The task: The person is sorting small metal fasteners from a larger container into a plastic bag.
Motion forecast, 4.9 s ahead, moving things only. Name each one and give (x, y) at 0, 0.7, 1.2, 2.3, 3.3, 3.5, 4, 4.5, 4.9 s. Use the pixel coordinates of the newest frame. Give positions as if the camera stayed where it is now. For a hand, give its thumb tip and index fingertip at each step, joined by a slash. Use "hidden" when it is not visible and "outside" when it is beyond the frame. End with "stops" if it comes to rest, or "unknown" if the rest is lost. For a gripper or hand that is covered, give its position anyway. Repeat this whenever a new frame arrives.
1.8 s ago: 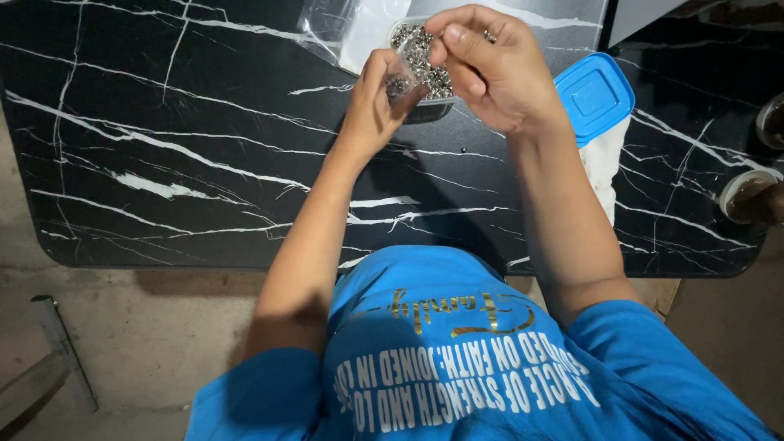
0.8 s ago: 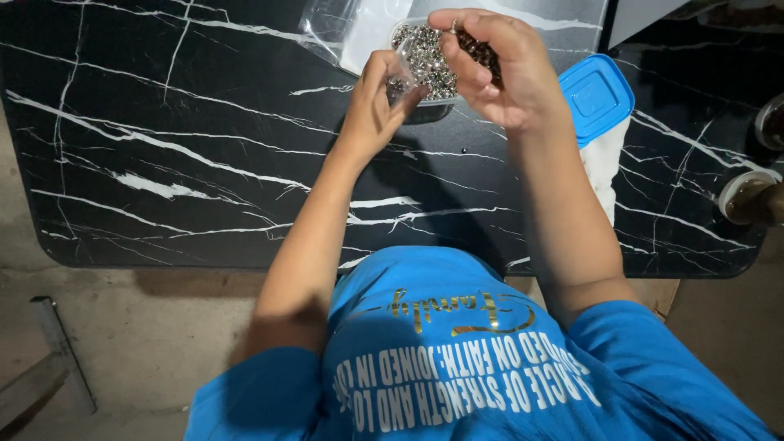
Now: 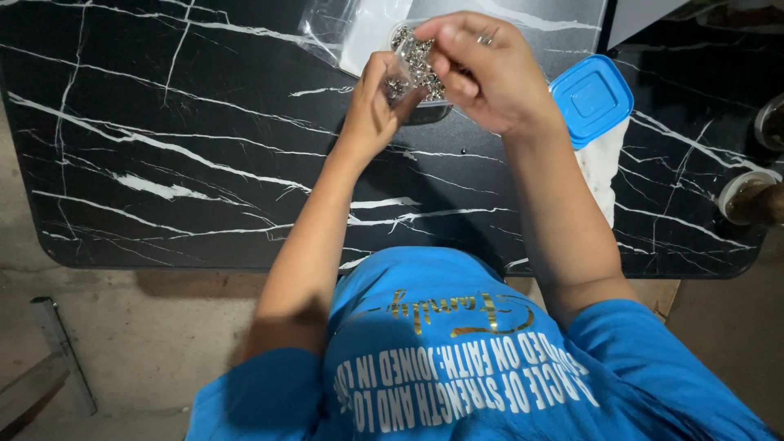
handful of small metal fasteners: (479, 44) (481, 54) (472, 51) (453, 58) (451, 53) (452, 54) (464, 39) (453, 43) (454, 53)
left hand: (427, 92)/(405, 73) (420, 91)/(395, 70) (424, 91)/(396, 73) (420, 90)/(393, 67) (418, 90)/(389, 70) stops
right hand: (452, 34)/(426, 35) (482, 25)/(454, 17) (486, 18)/(458, 12) (445, 58)/(435, 48) (445, 47)/(435, 51) (445, 51)/(437, 50) (446, 43)/(435, 42) (432, 49)/(417, 46) (467, 32)/(432, 26)

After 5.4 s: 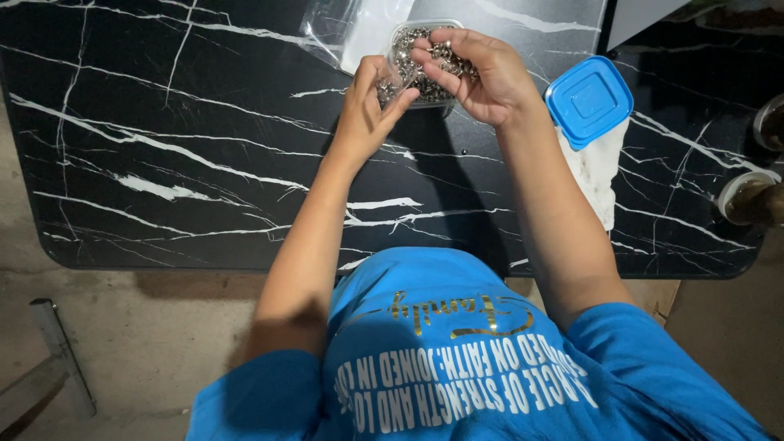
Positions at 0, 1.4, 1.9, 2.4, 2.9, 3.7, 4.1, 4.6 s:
handful of small metal fasteners: (451, 61) (456, 58) (453, 48) (464, 50) (462, 51) (461, 58) (461, 63) (465, 52)
right hand: (458, 34)/(436, 37) (447, 38)/(437, 31) (433, 48)/(426, 37) (468, 24)/(447, 18) (462, 45)/(445, 21) (458, 39)/(444, 31) (453, 41)/(442, 34) (441, 53)/(436, 51)

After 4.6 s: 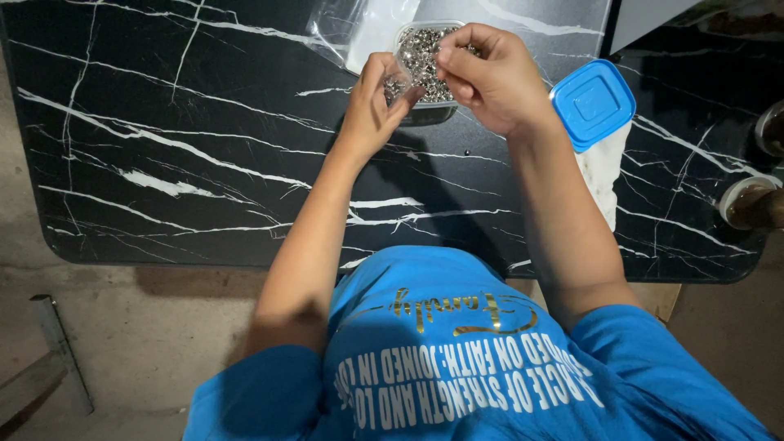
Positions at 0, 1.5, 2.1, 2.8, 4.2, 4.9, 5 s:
handful of small metal fasteners: (470, 53) (481, 77) (479, 77) (468, 54) (470, 50) (479, 49) (480, 50)
right hand: (447, 53)/(442, 51) (461, 42)/(440, 34) (463, 37)/(447, 39) (437, 53)/(422, 52) (441, 49)/(431, 49) (490, 24)/(457, 5) (486, 36)/(456, 7)

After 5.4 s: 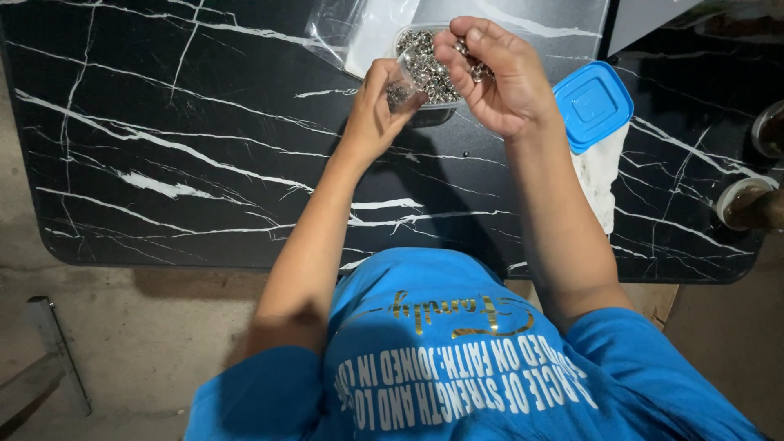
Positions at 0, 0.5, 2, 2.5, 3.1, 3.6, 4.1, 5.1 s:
handful of small metal fasteners: (474, 62) (475, 67) (475, 57) (462, 60) (460, 69) (466, 79) (470, 74) (478, 64)
left hand: (428, 101)/(401, 77) (428, 100)/(401, 78) (424, 98)/(396, 73) (412, 103)/(389, 77) (422, 99)/(393, 76) (411, 100)/(388, 77) (422, 102)/(394, 79) (416, 106)/(395, 78)
right hand: (477, 33)/(458, 24) (481, 29)/(463, 36) (492, 25)/(453, 15) (465, 55)/(448, 32) (462, 47)/(445, 34) (462, 50)/(449, 45) (464, 58)/(449, 50) (477, 34)/(452, 15)

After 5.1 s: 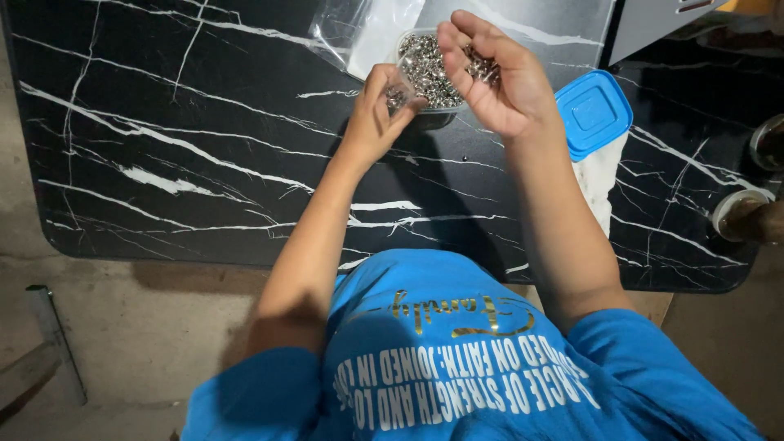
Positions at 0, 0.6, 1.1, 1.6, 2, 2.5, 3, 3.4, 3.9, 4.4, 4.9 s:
handful of small metal fasteners: (480, 67) (471, 76) (466, 56) (477, 72) (481, 69) (482, 85) (475, 81) (476, 85) (478, 94) (476, 84) (473, 71)
left hand: (417, 108)/(397, 79) (428, 103)/(401, 81) (430, 103)/(407, 83) (421, 103)/(401, 80) (429, 104)/(403, 78) (424, 102)/(399, 78) (426, 98)/(401, 76) (426, 97)/(402, 76) (426, 97)/(401, 77) (433, 101)/(410, 77) (435, 103)/(412, 79)
right hand: (480, 38)/(456, 18) (462, 47)/(450, 37) (437, 55)/(426, 45) (475, 35)/(446, 31) (487, 39)/(449, 16) (479, 50)/(457, 43) (483, 49)/(460, 55) (481, 68)/(450, 48) (472, 62)/(455, 60) (463, 56)/(455, 59) (474, 36)/(445, 41)

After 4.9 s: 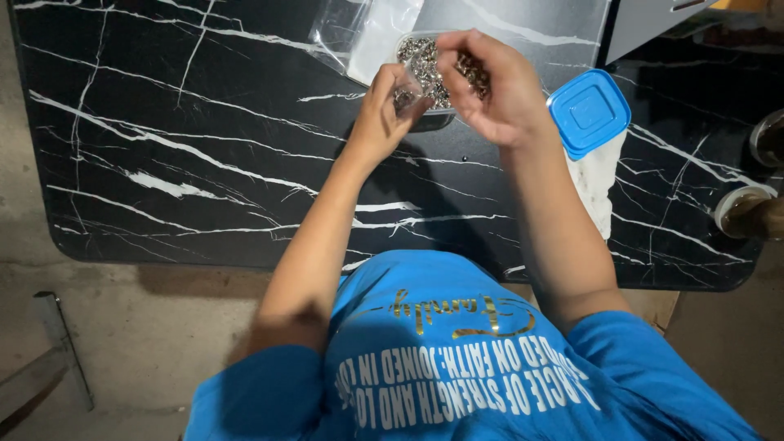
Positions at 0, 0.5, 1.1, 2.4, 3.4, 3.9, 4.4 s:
small clear plastic bag of fasteners: (405, 93) (401, 93) (411, 94) (369, 88) stops
left hand: (435, 105)/(413, 81) (428, 102)/(403, 80) (436, 104)/(413, 85) (397, 91)/(379, 79) stops
right hand: (474, 38)/(444, 43) (482, 55)/(455, 41) (453, 60)/(438, 60) (466, 161)/(476, 151) (516, 93)/(513, 99) (510, 123)/(506, 126) (463, 178)/(464, 172)

